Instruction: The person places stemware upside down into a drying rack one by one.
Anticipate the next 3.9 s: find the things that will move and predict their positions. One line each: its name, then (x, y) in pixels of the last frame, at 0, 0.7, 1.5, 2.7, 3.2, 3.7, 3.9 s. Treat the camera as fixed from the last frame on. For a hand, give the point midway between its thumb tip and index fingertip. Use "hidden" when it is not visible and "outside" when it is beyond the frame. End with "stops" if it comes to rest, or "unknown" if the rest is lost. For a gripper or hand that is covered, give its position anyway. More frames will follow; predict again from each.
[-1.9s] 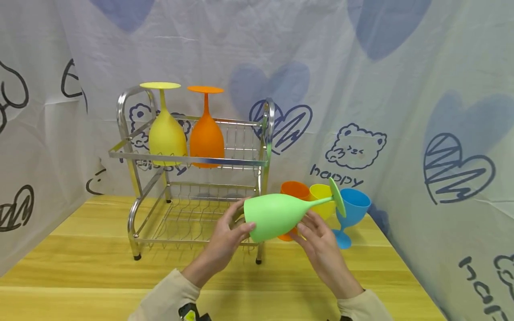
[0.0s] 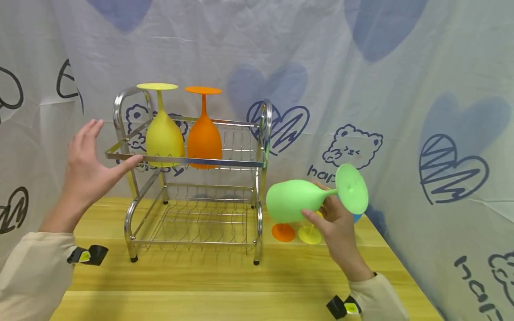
green plastic goblet: (307, 200) (311, 169) (279, 128) (244, 123) (237, 129) (237, 135) (237, 135)
right hand: (304, 194) (309, 167) (277, 128) (242, 120) (235, 125) (235, 133) (234, 134)

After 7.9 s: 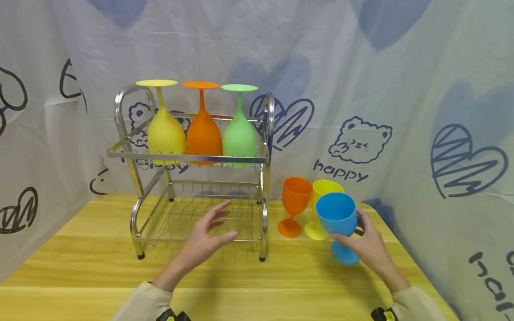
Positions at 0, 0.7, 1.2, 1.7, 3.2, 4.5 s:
blue plastic goblet: (339, 222) (306, 235) (292, 243) (292, 242) (281, 228) (238, 231)
left hand: (233, 214) (271, 222) (278, 233) (274, 232) (245, 218) (136, 206)
right hand: (335, 215) (301, 231) (286, 239) (285, 239) (285, 218) (237, 225)

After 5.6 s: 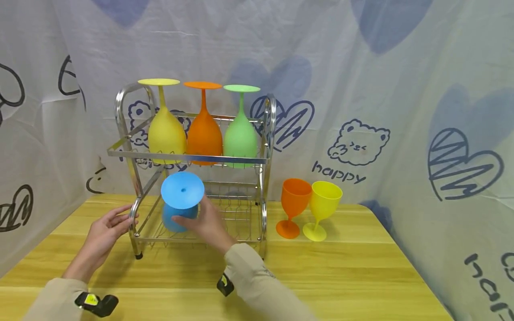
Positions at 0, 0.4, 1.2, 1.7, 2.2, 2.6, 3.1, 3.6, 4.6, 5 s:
blue plastic goblet: (180, 205) (165, 208) (160, 215) stops
left hand: (140, 207) (139, 206) (139, 206) (139, 207) (139, 208) (136, 209) (137, 202) (157, 204) (189, 213) (204, 217)
right hand: (183, 199) (169, 202) (167, 206) (173, 209) (205, 215) (249, 213) (313, 199) (332, 196) (327, 202) (323, 206)

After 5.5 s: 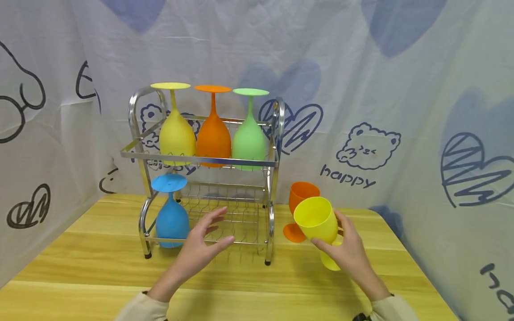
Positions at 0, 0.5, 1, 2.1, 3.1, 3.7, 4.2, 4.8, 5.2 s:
yellow plastic goblet: (319, 226) (302, 236) (296, 251) (293, 237) (281, 233) (281, 231) (269, 229) (249, 223) (231, 215)
left hand: (231, 219) (254, 224) (280, 238) (261, 225) (252, 223) (220, 214) (143, 205) (146, 205) (149, 204)
right hand: (316, 221) (300, 235) (290, 246) (299, 245) (284, 227) (281, 228) (269, 227) (249, 224) (230, 216)

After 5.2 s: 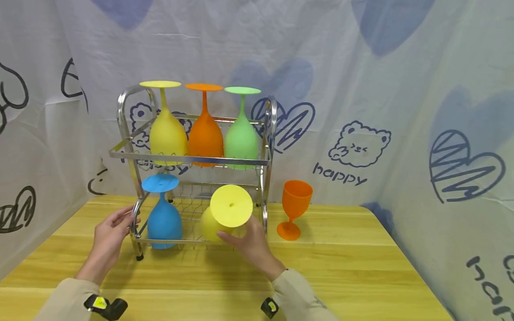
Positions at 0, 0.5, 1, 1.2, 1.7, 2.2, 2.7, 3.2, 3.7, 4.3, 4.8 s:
yellow plastic goblet: (224, 215) (205, 212) (199, 215) stops
left hand: (141, 205) (140, 205) (140, 205) (140, 205) (140, 205) (140, 205) (135, 204) (129, 206) (160, 211) (197, 220) (212, 230)
right hand: (223, 216) (208, 210) (202, 208) (202, 210) (202, 211) (205, 210) (216, 213) (262, 213) (307, 201) (301, 199) (293, 201)

